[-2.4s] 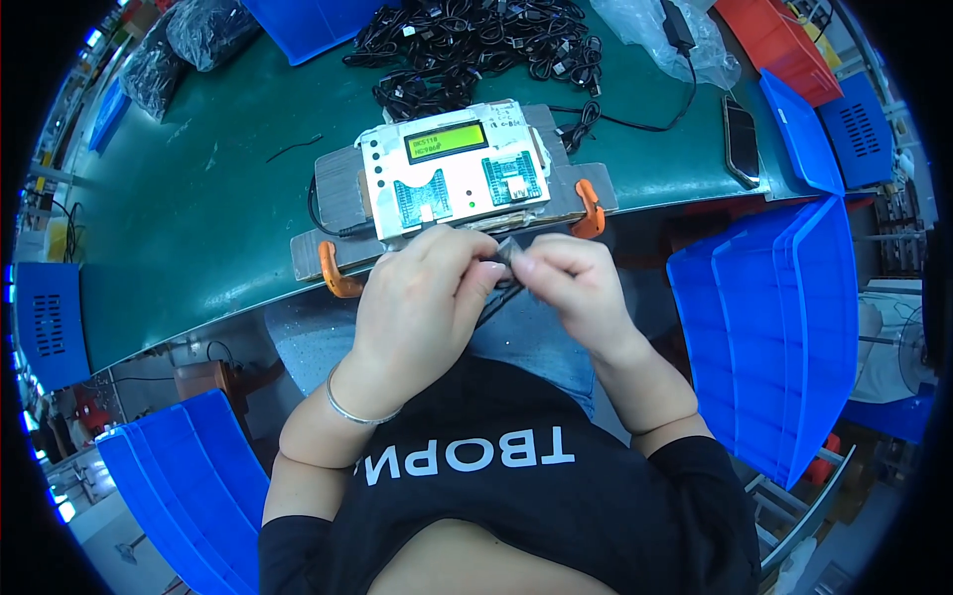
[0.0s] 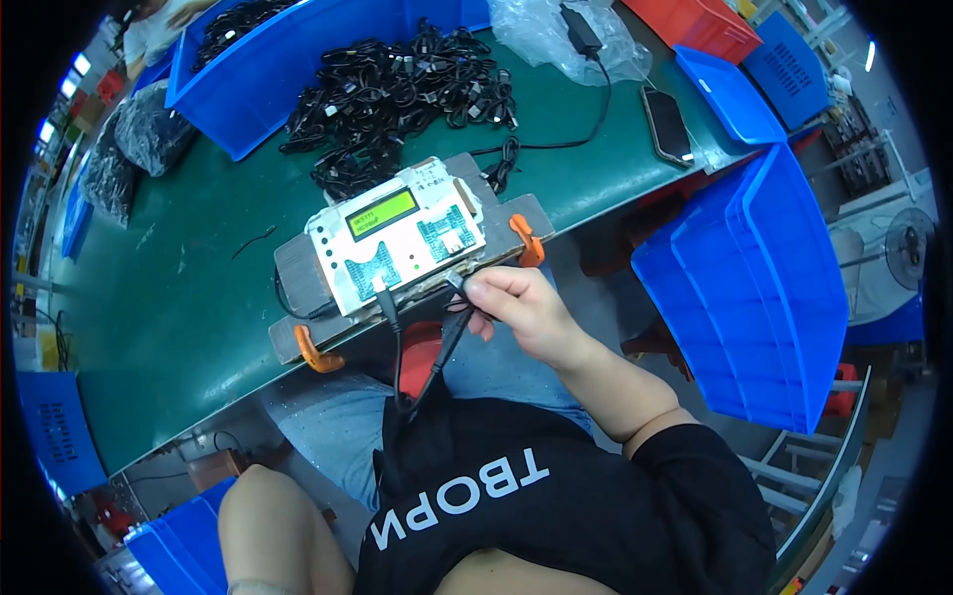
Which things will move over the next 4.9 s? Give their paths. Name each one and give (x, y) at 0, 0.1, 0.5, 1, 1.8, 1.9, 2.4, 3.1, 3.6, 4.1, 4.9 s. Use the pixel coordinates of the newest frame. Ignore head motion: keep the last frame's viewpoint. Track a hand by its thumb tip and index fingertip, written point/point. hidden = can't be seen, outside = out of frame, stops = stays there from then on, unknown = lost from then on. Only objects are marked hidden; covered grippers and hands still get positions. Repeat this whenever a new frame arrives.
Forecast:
black adapter lead with socket: (414, 399) (411, 405) (451, 321) (427, 303) (402, 344) (404, 340) (406, 342) (412, 345) (428, 325) (434, 316) (423, 309)
bundled black USB cable: (465, 295) (488, 296) (528, 285) hidden hidden hidden hidden hidden hidden hidden hidden
bundled black USB cable: hidden hidden hidden hidden (474, 298) (460, 327) (448, 348) (449, 340) (487, 292) (482, 280) (483, 282)
right hand: (475, 286)/(462, 300) (480, 305)/(467, 302) (477, 304)/(486, 277) outside (484, 314)/(480, 286) (466, 337)/(458, 309) (449, 343)/(431, 353) (449, 341)/(425, 334) (480, 258)/(470, 282) (480, 254)/(464, 272) (476, 287)/(491, 245)

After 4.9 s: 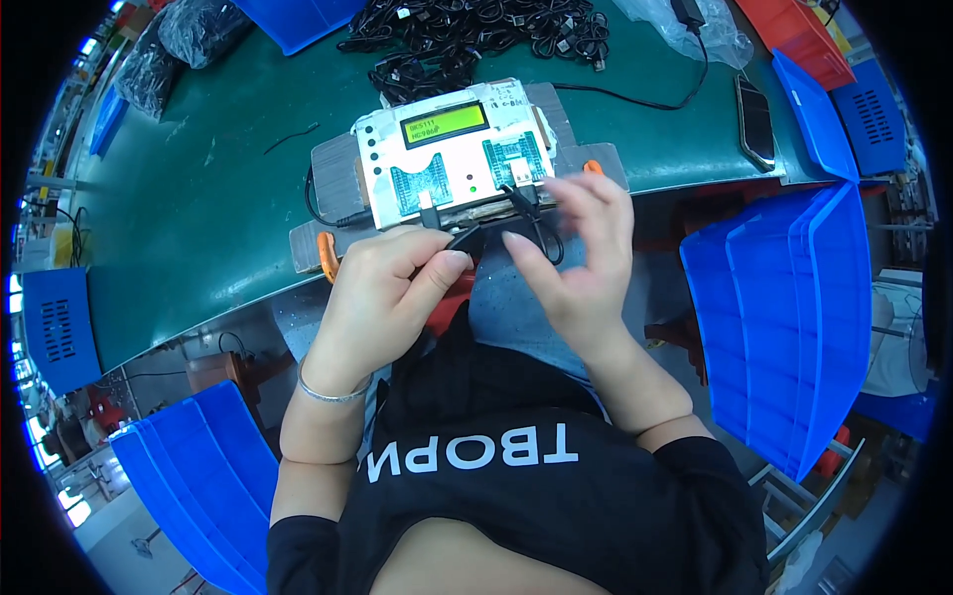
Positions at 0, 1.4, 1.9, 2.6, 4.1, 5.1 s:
black adapter lead with socket: (460, 242) (477, 245) (428, 264) (454, 346) stops
bundled black USB cable: (539, 226) (529, 218) (522, 256) hidden hidden hidden
left hand: (460, 257)/(455, 260) (472, 266)/(460, 259) (434, 293)/(419, 295) (230, 226)/(206, 193) (314, 204)/(316, 182) (314, 202)/(314, 191)
right hand: (530, 230)/(557, 187) (515, 228)/(526, 222) (523, 264)/(521, 247) (639, 9)/outside (691, 97)/(694, 91) (702, 105)/(707, 97)

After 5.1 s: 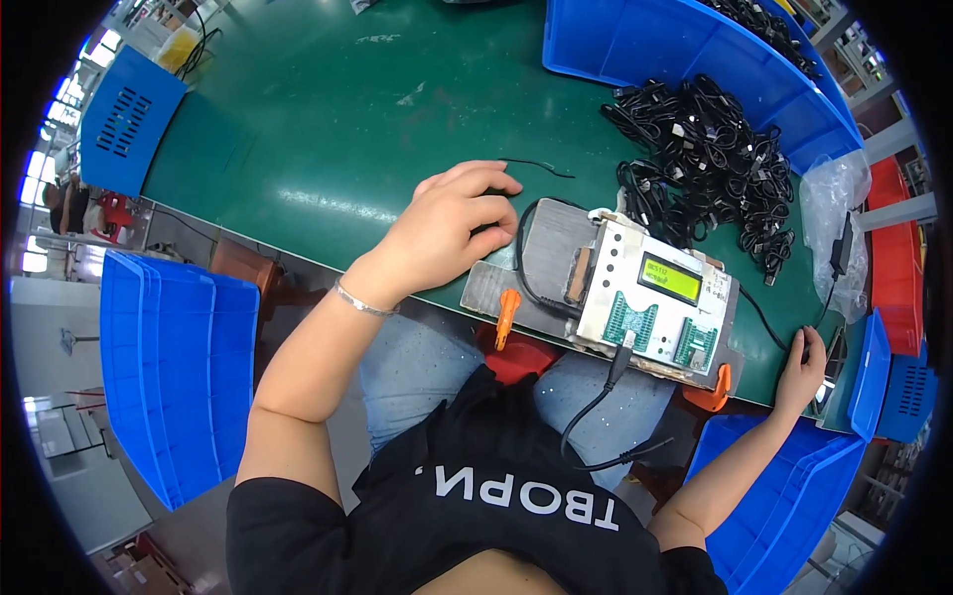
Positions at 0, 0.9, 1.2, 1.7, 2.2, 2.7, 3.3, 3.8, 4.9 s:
thin black twist tie: (539, 165) (539, 165) (547, 180) (533, 182) (520, 184) stops
left hand: (496, 234)/(503, 224) (514, 160)/(509, 157) (530, 163)/(525, 159) (472, 195)/(485, 195) (434, 238)/(479, 245) (417, 221)/(462, 219) (374, 243)/(394, 250) (357, 260)/(383, 266) (435, 162)/(419, 111)

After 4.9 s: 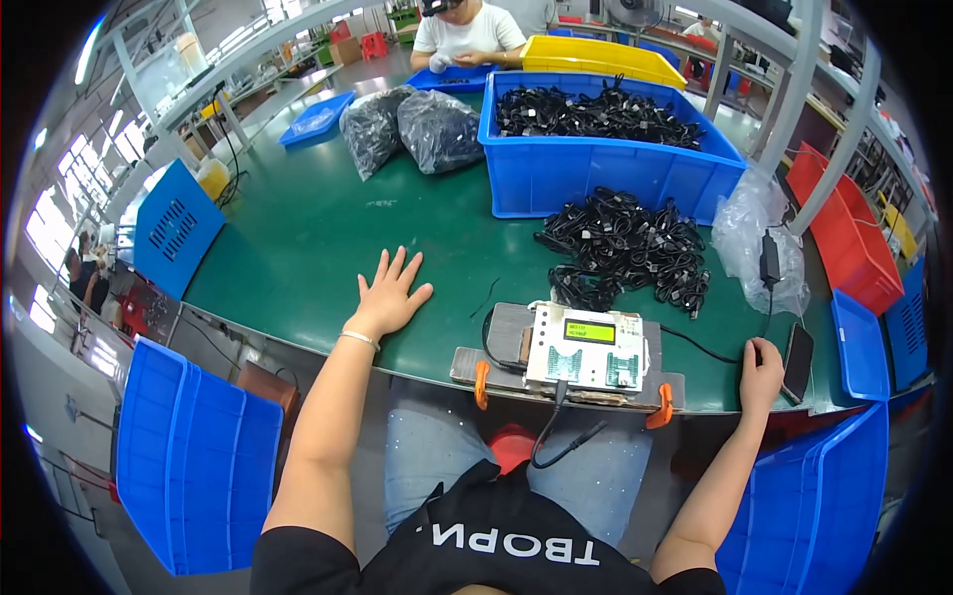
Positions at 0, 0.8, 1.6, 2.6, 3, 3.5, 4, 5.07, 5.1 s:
black adapter lead with socket: (541, 463) (541, 463) (541, 463) (541, 463) (541, 463) (564, 456) (533, 423) (574, 440) (576, 439)
bundled black USB cable: hidden hidden hidden hidden hidden (692, 288) (700, 304) (593, 453) (593, 453)
left hand: (429, 293)/(415, 258) (401, 304)/(395, 278) (394, 283)/(385, 257) (380, 319)/(367, 293) (390, 322)/(375, 299) (576, 470)/(614, 425) (535, 425)/(542, 421) (574, 444)/(589, 427) (575, 444)/(588, 426)
right hand: (752, 344)/(755, 342) (727, 365)/(736, 356) (746, 355)/(749, 351) (744, 351)/(743, 349) (744, 354)/(748, 351) (709, 328)/(711, 312) (701, 324)/(709, 305) (569, 458)/(565, 415) (569, 459)/(562, 415)

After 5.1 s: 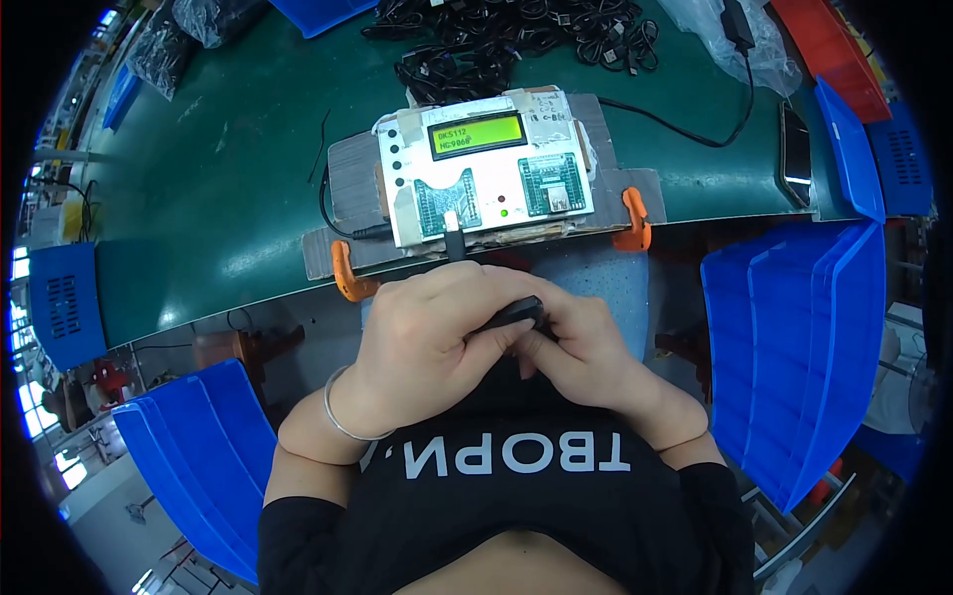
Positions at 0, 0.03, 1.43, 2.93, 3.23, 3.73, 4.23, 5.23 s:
black adapter lead with socket: (511, 312) (514, 310) (527, 314) (495, 271) (499, 269) (511, 271) (422, 272) (468, 297)
bundled black USB cable: (545, 324) (545, 325) (570, 269) (568, 253) (573, 256) (574, 262) (667, 231) hidden
left hand: (510, 326)/(524, 296) (512, 324)/(524, 295) (530, 307)/(544, 278) (488, 289)/(486, 262) (495, 286)/(495, 261) (511, 286)/(509, 266) (429, 292)/(426, 275) (455, 308)/(463, 286)
right hand: (514, 334)/(487, 273) (513, 337)/(483, 275) (587, 241)/(572, 245) (554, 254)/(547, 252) (554, 261)/(549, 257) (551, 269)/(549, 260) (651, 274)/(653, 255) (633, 75)/(621, 60)

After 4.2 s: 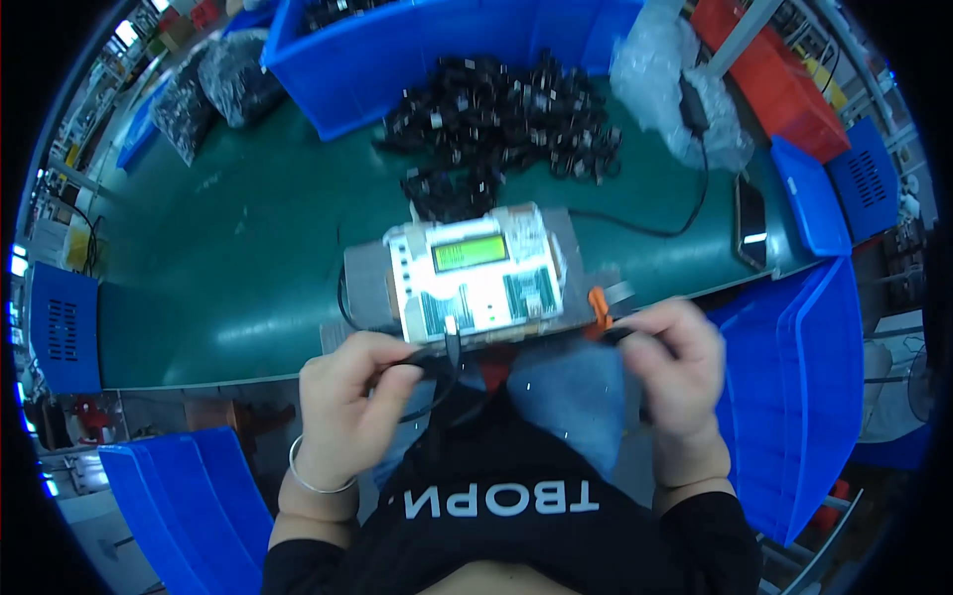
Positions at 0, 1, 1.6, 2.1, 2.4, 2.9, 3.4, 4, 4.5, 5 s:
black adapter lead with socket: (424, 358) (462, 378) (470, 361) (485, 373) (452, 342) (451, 344) (452, 335) (503, 373) (503, 399) (480, 402)
bundled black USB cable: hidden (599, 161) (519, 357) (511, 378) (543, 374) (537, 382) (530, 351) (545, 342) (539, 373) hidden
left hand: (433, 375)/(430, 362) (454, 389)/(459, 371) (454, 367)/(468, 352) (471, 377)/(483, 363) (489, 399)/(506, 376) (493, 412)/(515, 387) (491, 393)/(512, 361) (494, 395)/(512, 355) (499, 408)/(490, 394) (487, 423)/(468, 419)
right hand: (610, 354)/(611, 338) (597, 187)/(588, 172) (542, 372)/(526, 337) (540, 384)/(516, 356) (534, 395)/(519, 347) (553, 367)/(533, 348) (535, 349)/(522, 352) (561, 314)/(537, 332) (534, 392)/(529, 385) (889, 166)/(878, 151)

